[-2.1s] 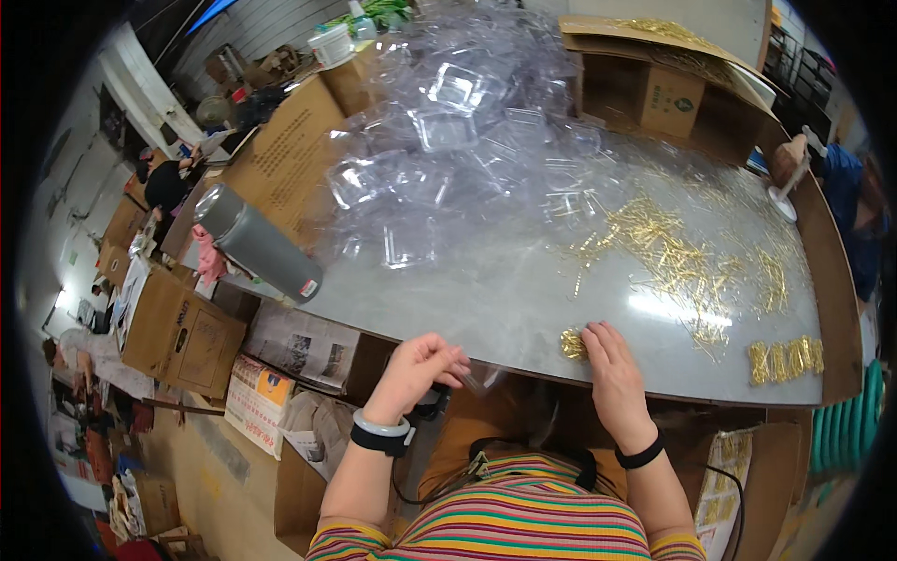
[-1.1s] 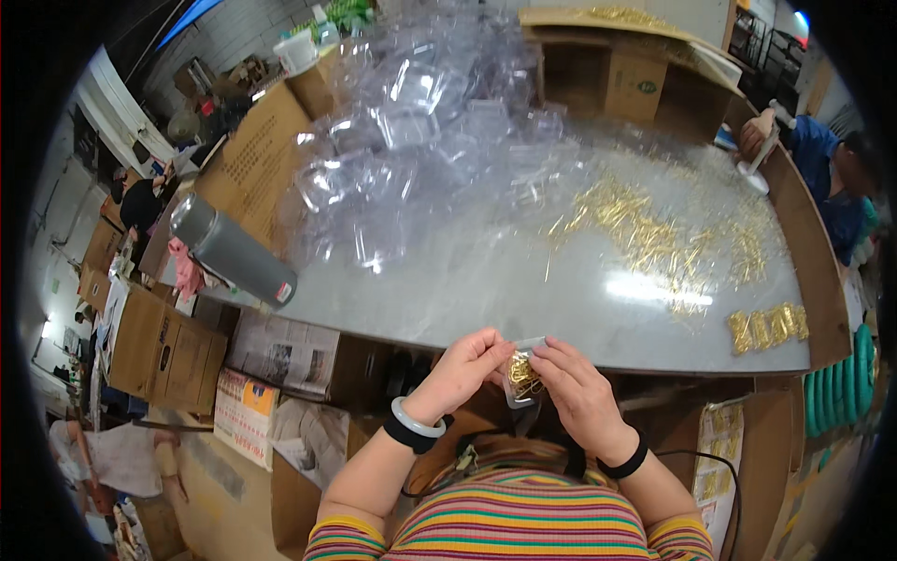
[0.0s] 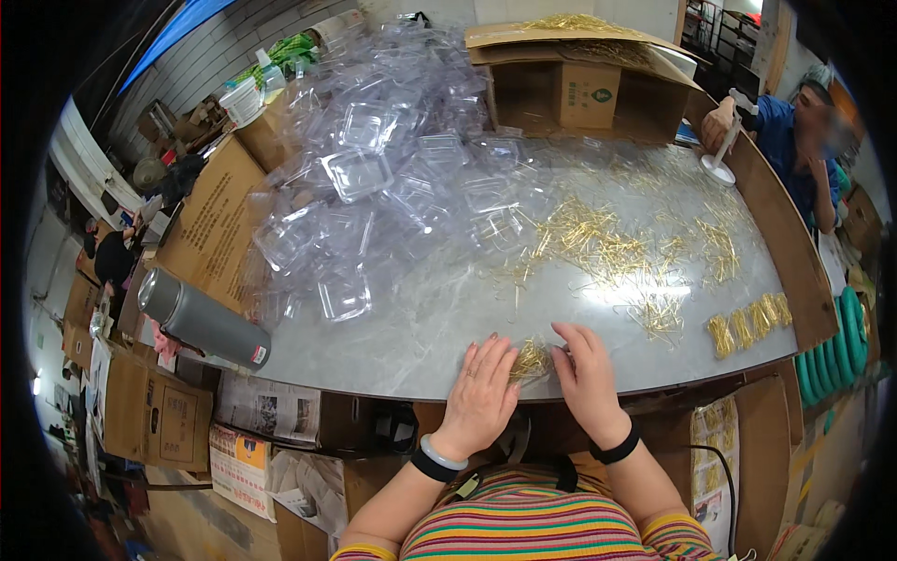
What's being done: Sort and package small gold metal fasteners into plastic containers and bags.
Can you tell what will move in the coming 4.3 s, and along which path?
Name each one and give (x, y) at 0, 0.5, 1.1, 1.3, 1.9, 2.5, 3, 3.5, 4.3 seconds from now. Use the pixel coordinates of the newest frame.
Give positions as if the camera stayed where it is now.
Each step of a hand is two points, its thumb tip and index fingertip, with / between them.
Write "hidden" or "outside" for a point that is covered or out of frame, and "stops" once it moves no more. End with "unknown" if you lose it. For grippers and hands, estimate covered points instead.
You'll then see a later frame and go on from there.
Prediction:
clear plastic blister tray: (527, 363) (526, 365) (531, 367) (531, 369) (520, 371) (473, 362) (449, 340) stops
bunch of gold metal fasteners: (528, 362) (527, 365) (529, 363) (531, 366) (520, 369) (479, 362) (449, 340) stops
left hand: (516, 386)/(513, 349) (527, 387)/(519, 345) (519, 387)/(519, 348) (519, 387)/(519, 347) (530, 391)/(524, 348) (487, 381)/(479, 340) (504, 396)/(506, 372) (524, 377)/(531, 340) (548, 374)/(550, 339)
right hand: (553, 356)/(555, 331) (548, 358)/(548, 343) (550, 379)/(549, 359) (548, 386)/(549, 374) (544, 272)/(520, 252) (543, 349)/(535, 312) (538, 354)/(556, 311) (582, 315)/(561, 295) (582, 264)/(573, 237)

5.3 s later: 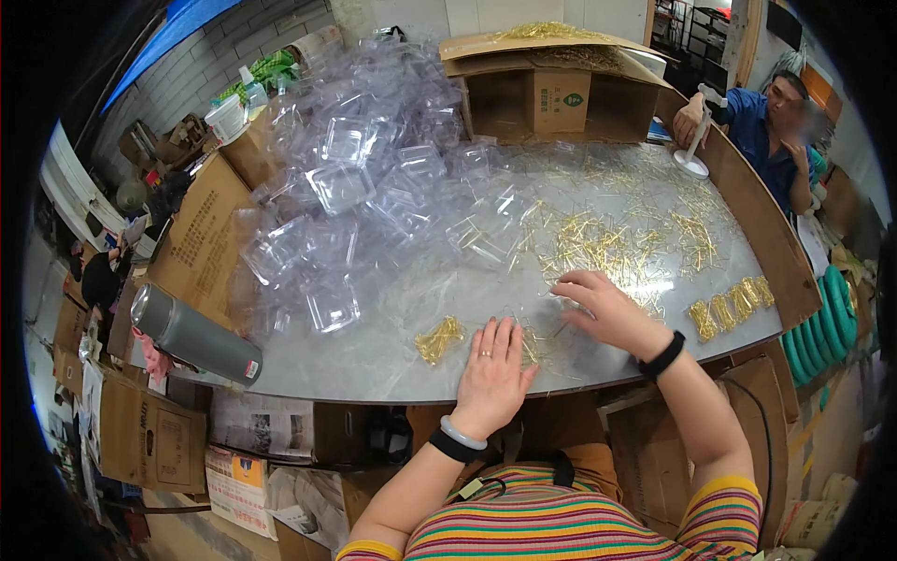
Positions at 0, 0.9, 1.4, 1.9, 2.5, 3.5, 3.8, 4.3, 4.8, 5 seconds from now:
bunch of gold metal fasteners: (530, 346) (512, 346) (503, 349) (516, 350) (543, 351) (536, 361) (513, 366) (513, 362) (524, 359) (533, 350)
left hand: (533, 368)/(515, 326) (505, 368)/(494, 327) (487, 378)/(496, 331) (509, 370)/(507, 324) (523, 377)/(534, 337) (530, 383)/(528, 340) (501, 391)/(511, 339) (492, 385)/(502, 338) (523, 376)/(521, 338) (527, 368)/(522, 337)
right hand: (564, 323)/(555, 294) (526, 366)/(525, 331) (515, 370)/(509, 337) (533, 366)/(525, 335) (562, 348)/(546, 325) (545, 373)/(541, 345) (534, 380)/(529, 348) (536, 379)/(528, 349) (541, 362)/(534, 339) (548, 372)/(538, 329)

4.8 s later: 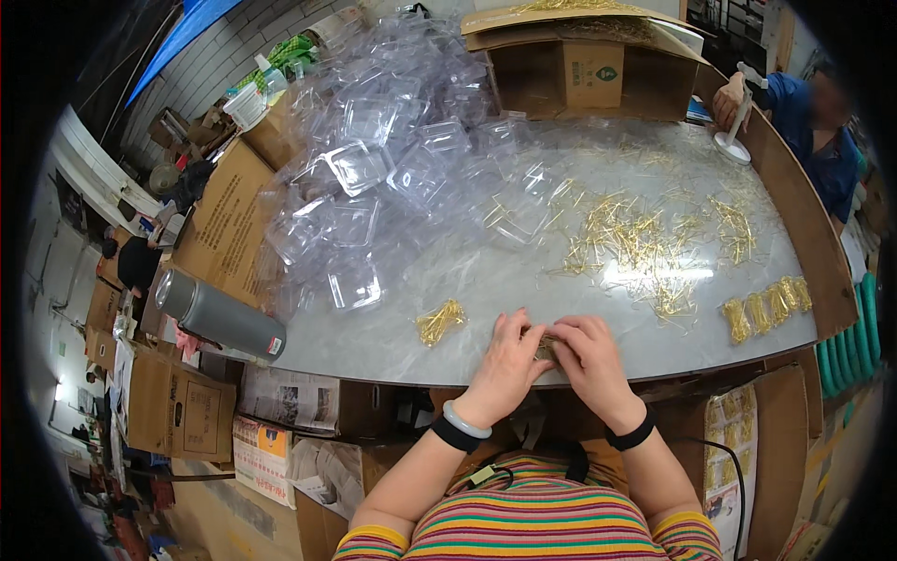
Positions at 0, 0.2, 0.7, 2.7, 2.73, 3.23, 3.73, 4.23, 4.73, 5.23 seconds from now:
left hand: (544, 364)/(543, 325) (548, 356)/(544, 324) (530, 359)/(540, 320) (527, 358)/(543, 336) (527, 358)/(543, 335) (524, 361)/(551, 329) stops
right hand: (562, 351)/(556, 326) (569, 362)/(561, 316) (550, 365)/(549, 313) (569, 280)/(559, 263) (568, 281)/(557, 265) (583, 317)/(566, 302) (587, 314)/(590, 281) (580, 291)/(564, 278) (617, 308)/(609, 292) (578, 302)/(560, 288)

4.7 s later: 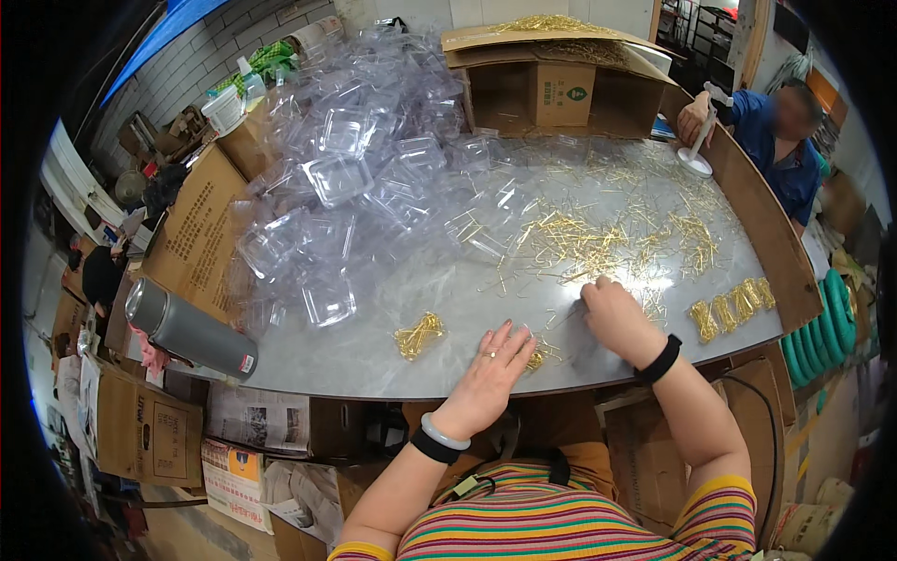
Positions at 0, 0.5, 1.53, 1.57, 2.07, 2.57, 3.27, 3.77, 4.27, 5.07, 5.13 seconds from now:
bunch of gold metal fasteners: (535, 356) (532, 357) (530, 367) (530, 366) (533, 367) (535, 366) (528, 364) (528, 367) (521, 362) (512, 362) (511, 361)
left hand: (501, 374)/(532, 341) (501, 373)/(530, 342) (509, 375)/(525, 349) (508, 375)/(525, 349) (518, 381)/(530, 352) (519, 379)/(529, 342) (517, 377)/(522, 343) (515, 376)/(523, 338) (509, 384)/(518, 341) (512, 375)/(509, 334) (515, 374)/(511, 334)
right hand: (588, 316)/(581, 301) (552, 311)/(534, 299) (556, 341)/(552, 326) (556, 341)/(552, 326) (563, 340)/(564, 316) (569, 375)/(569, 354) (555, 362)/(545, 346) (548, 375)/(539, 345) (536, 374)/(529, 342) (527, 379)/(519, 348) (528, 379)/(519, 348)

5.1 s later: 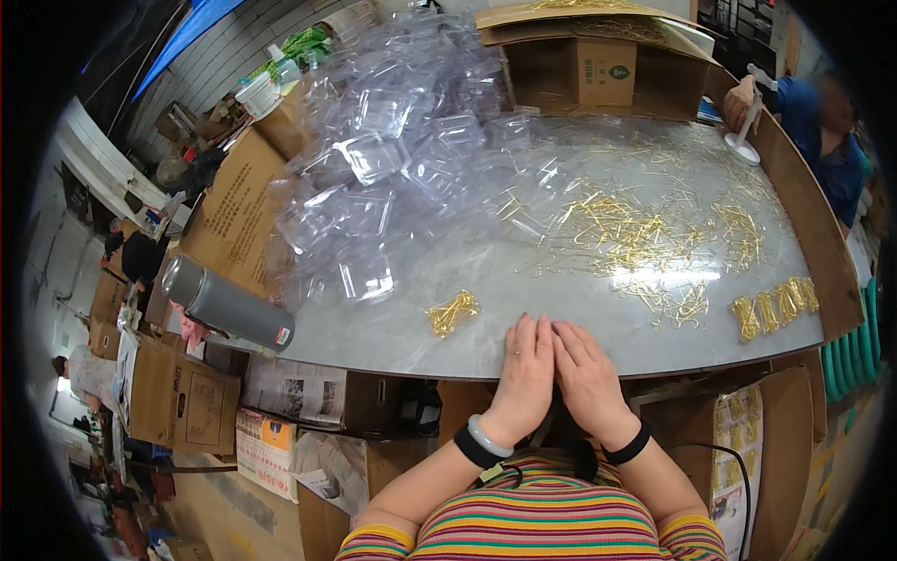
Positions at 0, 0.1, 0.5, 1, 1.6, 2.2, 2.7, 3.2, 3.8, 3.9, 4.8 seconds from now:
clear plastic blister tray: (451, 313) (451, 313) (451, 313) (446, 350) (501, 407) (537, 343) (545, 339) (550, 342) (566, 337) stops
bunch of gold metal fasteners: (451, 313) (451, 313) (451, 313) (446, 350) hidden hidden hidden hidden hidden hidden hidden
bunch of gold metal fasteners: (547, 346) (546, 346) (541, 345) (543, 345) (504, 403) hidden hidden hidden hidden hidden hidden
left hand: (546, 359)/(545, 318) (548, 359)/(547, 317) (426, 328)/(424, 327) (426, 362)/(432, 369) (488, 403)/(493, 410) (520, 346)/(516, 346) (547, 359)/(534, 315) (548, 362)/(543, 311) (549, 360)/(548, 312) (549, 359)/(548, 312) (553, 359)/(552, 321)
right hand: (561, 365)/(554, 332) (562, 365)/(555, 332) (564, 361)/(558, 329) (568, 360)/(558, 332) (537, 411)/(518, 379) (555, 354)/(551, 328) (562, 357)/(556, 323) (561, 348)/(553, 319) (577, 355)/(586, 319) (579, 349)/(591, 317) (579, 367)/(588, 338)

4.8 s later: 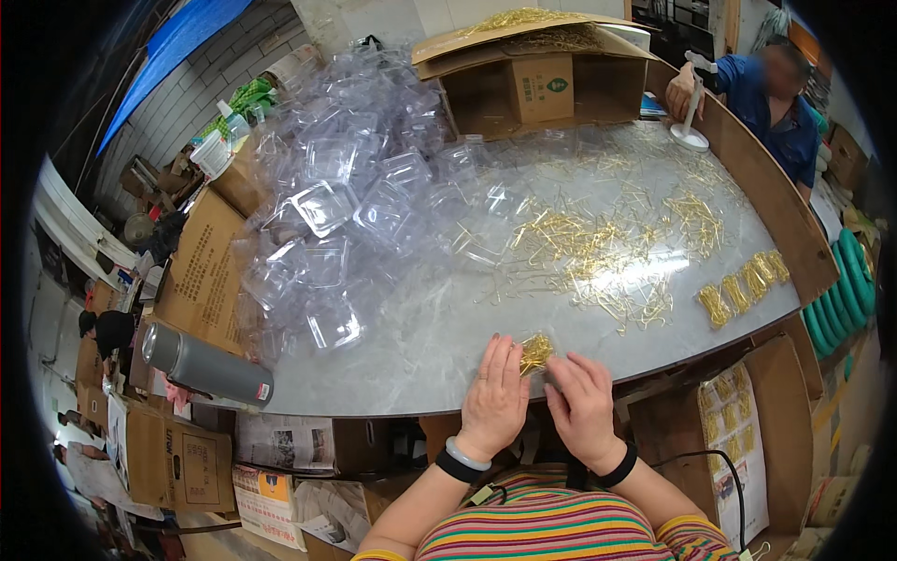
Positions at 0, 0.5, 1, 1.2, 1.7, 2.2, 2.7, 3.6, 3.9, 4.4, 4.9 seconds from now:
clear plastic blister tray: (533, 353) (531, 363) (538, 357) (536, 362) (533, 365) (543, 367) (539, 375) (526, 376) (525, 375) (509, 381) (529, 363)
left hand: (525, 379)/(518, 343) (524, 381)/(522, 344) (513, 368)/(497, 335) (528, 379)/(509, 348) (524, 384)/(519, 352) (530, 384)/(530, 355) (540, 397)/(531, 361) (531, 395)/(517, 363) (526, 393)/(519, 362) (490, 406)/(489, 337) (542, 396)/(516, 341)
right hand: (551, 383)/(555, 355) (537, 379)/(534, 336) (568, 353)/(572, 334) (561, 372)/(570, 357) (543, 334)/(547, 331) (550, 332)/(555, 331) (556, 351)/(557, 343) (543, 376)/(544, 349) (533, 387)/(532, 346) (521, 394)/(512, 354) (534, 388)/(534, 335)

